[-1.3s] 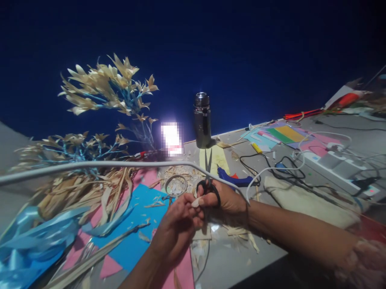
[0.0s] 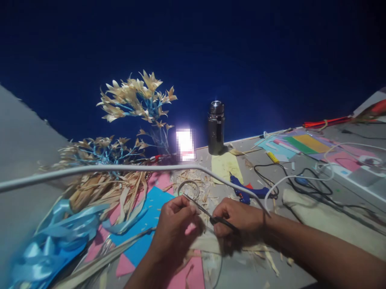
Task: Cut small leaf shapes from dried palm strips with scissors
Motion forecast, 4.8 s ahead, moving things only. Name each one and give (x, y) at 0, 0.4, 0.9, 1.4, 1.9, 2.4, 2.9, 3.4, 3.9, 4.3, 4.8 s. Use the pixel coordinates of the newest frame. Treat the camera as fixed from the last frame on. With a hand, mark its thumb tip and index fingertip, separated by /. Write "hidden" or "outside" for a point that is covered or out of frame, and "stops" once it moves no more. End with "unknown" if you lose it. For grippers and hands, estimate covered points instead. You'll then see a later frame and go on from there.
black-handled scissors: (210, 217) (210, 216) (219, 190) (222, 183) (220, 187) (225, 180) (224, 180) (227, 179) (229, 172) (225, 179) (220, 182)
small dried palm leaf piece: (194, 207) (195, 207) (208, 213) (205, 209) (212, 211) (194, 191) hidden hidden hidden hidden hidden
left hand: (199, 208)/(190, 211) (199, 208)/(192, 209) (207, 208)/(204, 212) (203, 208)/(197, 203) (214, 213)/(208, 217) (198, 188)/(192, 188) (203, 149)/(199, 147) (189, 219)/(188, 225) (182, 224)/(182, 226) (187, 202)/(185, 215) (185, 202)/(186, 210)
right hand: (211, 236)/(224, 239) (209, 234)/(222, 234) (210, 218)/(212, 208) (212, 208)/(211, 197) (211, 215)/(211, 202) (217, 201)/(218, 199) (218, 199)/(218, 195) (217, 192)/(220, 191) (219, 189)/(220, 183) (215, 197)/(219, 193) (213, 203)/(215, 197)

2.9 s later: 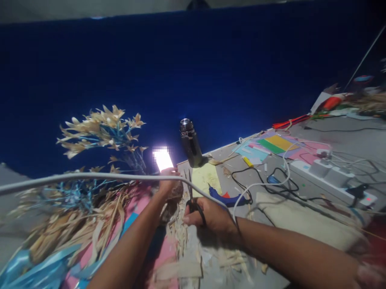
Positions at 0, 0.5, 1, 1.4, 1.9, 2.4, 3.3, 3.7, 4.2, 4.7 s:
black-handled scissors: (192, 198) (197, 196) (200, 188) (194, 196) (193, 199) (192, 202) (190, 211) (190, 214) (191, 205) (192, 205)
left hand: (180, 166)/(178, 164) (161, 247)/(162, 253) (155, 254)/(157, 255) (165, 226)/(164, 240) (164, 226)/(165, 234) (172, 232)/(172, 238) (171, 225)/(176, 228) (180, 232)/(178, 241) (176, 231)/(175, 241) (166, 237)/(176, 241)
right hand: (184, 221)/(188, 215) (187, 212)/(193, 208) (190, 207)/(193, 200) (184, 218)/(191, 212) (185, 223)/(189, 216) (182, 226)/(189, 217) (180, 240)/(185, 227) (177, 244)/(184, 228) (180, 238)/(183, 228) (178, 238)/(185, 229)

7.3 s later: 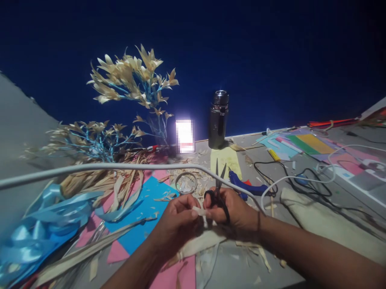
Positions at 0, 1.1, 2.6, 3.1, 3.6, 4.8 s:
black-handled scissors: (217, 192) (201, 215) (202, 215) (204, 207) (210, 211) (210, 221)
small dried palm leaf piece: (200, 211) (185, 197) (186, 196) (188, 198) (185, 200) (184, 208)
left hand: (199, 212)/(194, 213) (192, 200)/(183, 205) (191, 198)/(185, 205) (193, 198)/(188, 205) (184, 207)/(180, 209) (181, 211)/(181, 212)
right hand: (202, 221)/(207, 207) (199, 237)/(209, 244) (199, 236)/(216, 238) (198, 226)/(212, 238) (211, 226)/(221, 236) (216, 244)/(227, 244)

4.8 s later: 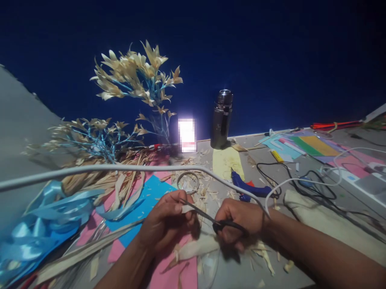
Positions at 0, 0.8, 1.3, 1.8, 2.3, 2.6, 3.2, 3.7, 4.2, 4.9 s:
black-handled scissors: (213, 222) (212, 222) (211, 198) (225, 180) (222, 183) (224, 181) (222, 186) (220, 190) (205, 212) (209, 198)
small dried palm leaf piece: (187, 208) (185, 204) (185, 193) (209, 201) (209, 211) (211, 205) (203, 202) (204, 206) (188, 193) (191, 197)
left hand: (184, 210)/(184, 212) (184, 201)/(180, 206) (186, 194)/(179, 196) (207, 205)/(203, 207) (212, 216)/(203, 218) (210, 208)/(204, 210) (204, 205)/(197, 206) (206, 208)/(200, 209) (188, 191)/(183, 194) (192, 194)/(186, 198)
right hand: (219, 245)/(230, 246) (214, 248)/(232, 247) (209, 211)/(217, 227) (209, 205)/(210, 195) (211, 213)/(211, 202) (211, 207)/(211, 197) (204, 214)/(208, 199) (204, 217)/(209, 207) (204, 235)/(213, 238) (200, 218)/(208, 222)

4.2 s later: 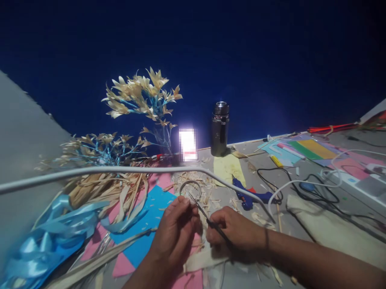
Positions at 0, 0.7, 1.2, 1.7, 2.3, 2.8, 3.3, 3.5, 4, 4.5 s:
black-handled scissors: (209, 221) (212, 206) (212, 210) (223, 196) (221, 192) (220, 199) (212, 207) (209, 217) (207, 222) (208, 221)
small dried palm leaf piece: (191, 201) (194, 205) (194, 205) (205, 212) (208, 220) (211, 228) (199, 207) stops
left hand: (191, 200)/(186, 203) (196, 202)/(190, 207) (195, 204)/(189, 206) (208, 213)/(200, 215) (212, 225)/(207, 228) (213, 229)/(208, 232) (202, 211)/(195, 209) (199, 207)/(191, 208) (201, 208)/(193, 211) (203, 209)/(193, 211)
right hand: (209, 244)/(218, 247) (204, 226)/(212, 231) (203, 230)/(208, 236) (207, 220)/(210, 209) (210, 226)/(214, 214) (212, 231)/(214, 221) (209, 218)/(211, 233) (204, 237)/(212, 249) (206, 245)/(215, 253) (204, 244)/(216, 254)

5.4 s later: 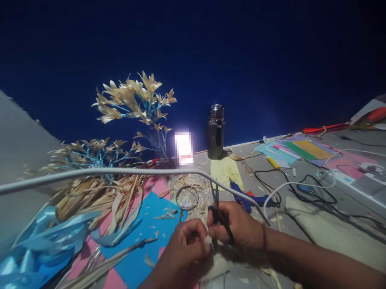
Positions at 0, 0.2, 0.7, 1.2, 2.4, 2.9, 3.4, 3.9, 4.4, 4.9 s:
black-handled scissors: (217, 206) (220, 204) (225, 193) (226, 190) (198, 210) (203, 215) (210, 212) (218, 206) (213, 212) (210, 217)
small dried palm leaf piece: (208, 239) (210, 232) (208, 221) (203, 212) hidden hidden hidden hidden hidden hidden
left hand: (213, 241)/(203, 245) (213, 236)/(205, 238) (201, 223)/(208, 222) (201, 207)/(197, 216) unknown
right hand: (206, 237)/(209, 225) (206, 233)/(210, 224) (210, 217)/(212, 212) (211, 211)/(212, 207) (204, 241)/(209, 237) (208, 227)/(209, 224) (208, 230)/(212, 227) (206, 222)/(211, 223) (204, 228)/(211, 230) (209, 227)/(219, 232)

